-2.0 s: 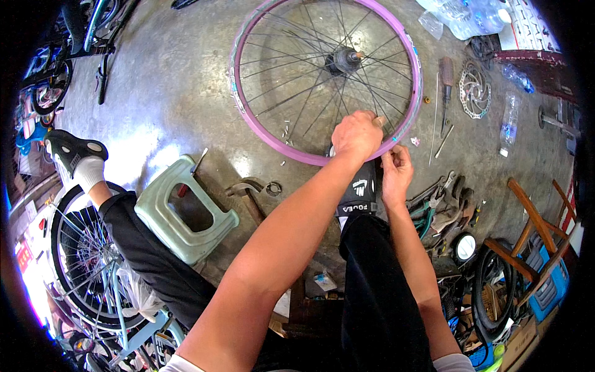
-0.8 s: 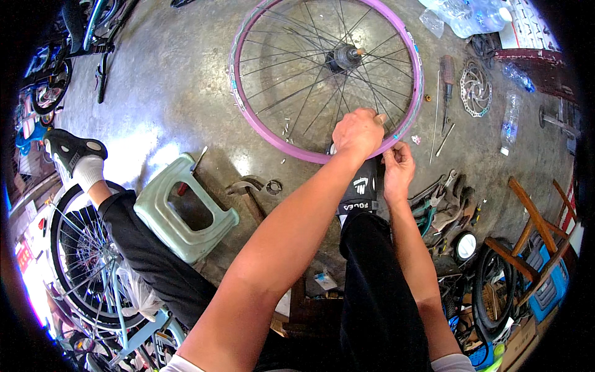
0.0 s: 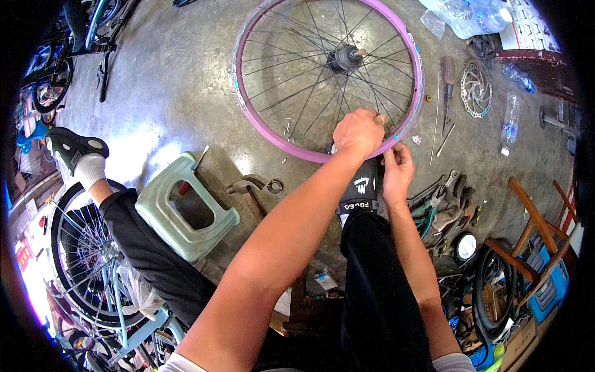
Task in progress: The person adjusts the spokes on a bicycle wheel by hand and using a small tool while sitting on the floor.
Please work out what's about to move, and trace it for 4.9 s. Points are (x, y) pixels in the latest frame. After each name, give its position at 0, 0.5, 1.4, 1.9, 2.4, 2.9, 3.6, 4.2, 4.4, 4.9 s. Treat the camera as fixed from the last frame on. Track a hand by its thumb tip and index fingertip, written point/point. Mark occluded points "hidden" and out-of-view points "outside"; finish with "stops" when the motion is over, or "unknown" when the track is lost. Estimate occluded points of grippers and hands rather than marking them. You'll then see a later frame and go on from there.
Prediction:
small silver spoke nipple: hidden hidden hidden hidden (289, 160) (350, 157) (383, 144) (403, 136) hidden hidden
left hand: (380, 117)/(373, 129) (380, 117)/(373, 130) (285, 169)/(290, 164) (284, 148)/(276, 140) (284, 164)/(281, 162) (348, 159)/(348, 161) (326, 105)/(317, 102) (329, 131)/(322, 134) (348, 143)/(339, 143) (317, 85)/(307, 79)
right hand: (385, 147)/(386, 146) (385, 145)/(386, 144) (405, 153)/(406, 145) (395, 146)/(397, 134) (362, 164)/(361, 152) (356, 159)/(351, 152) (404, 149)/(398, 146) (406, 135)/(404, 136) (365, 119)/(364, 124) (349, 116)/(344, 126)

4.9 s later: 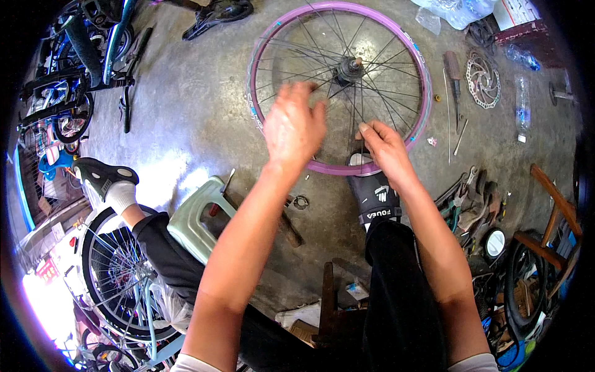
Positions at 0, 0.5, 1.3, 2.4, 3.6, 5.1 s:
left hand: (326, 102)/(316, 98) (328, 125)/(324, 128) (368, 126)/(369, 134) (381, 113)/(386, 106) (384, 119)/(388, 114) (379, 118)/(383, 116)
right hand: (361, 127)/(358, 138) (363, 137)/(361, 147) (412, 153)/(406, 160) (438, 145)/(438, 137) (434, 148)/(435, 140) (415, 147)/(416, 145)

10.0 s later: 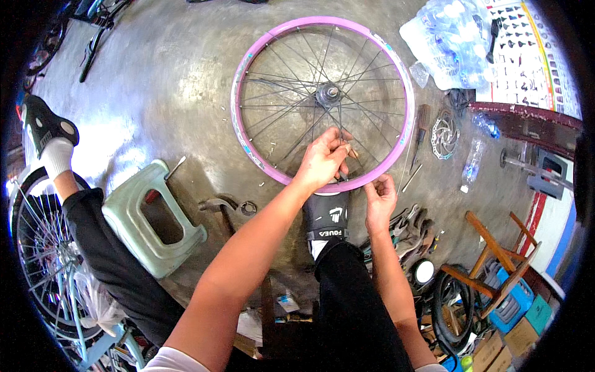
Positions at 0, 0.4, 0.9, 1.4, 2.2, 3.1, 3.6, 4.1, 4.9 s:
small silver spoke nipple: hidden hidden hidden hidden hidden hidden (261, 184) (286, 187) (341, 192)
left hand: (347, 147)/(349, 140) (346, 148)/(347, 141) (342, 147)/(343, 140) (342, 146)/(342, 140) (343, 146)/(342, 140) (330, 160)/(325, 152) (257, 190)/(249, 184) (265, 189)/(262, 189) (326, 189)/(329, 190)
right hand: (364, 179)/(369, 181) (363, 180)/(367, 182) (361, 182)/(365, 183) (361, 180)/(365, 181) (361, 180)/(365, 180) (364, 184)/(373, 173) (369, 182)/(376, 170) (373, 192)/(377, 183) (345, 197)/(347, 189)

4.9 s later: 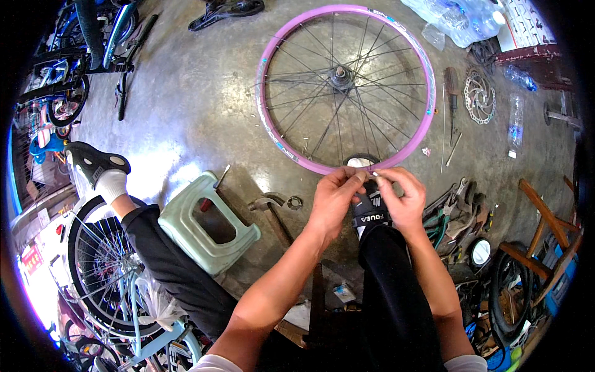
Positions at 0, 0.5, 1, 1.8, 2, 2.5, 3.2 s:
small silver spoke nipple: (374, 174) (395, 164) (414, 140) hidden hidden hidden hidden
left hand: (360, 173)/(363, 175) (366, 145)/(356, 145) (378, 138)/(369, 146) (394, 130)/(388, 137) stops
right hand: (379, 179)/(380, 170) (400, 167)/(396, 162) (419, 144)/(414, 139) (407, 164)/(403, 158) (403, 161)/(401, 156) (399, 161)/(399, 157) (399, 159)/(399, 155)

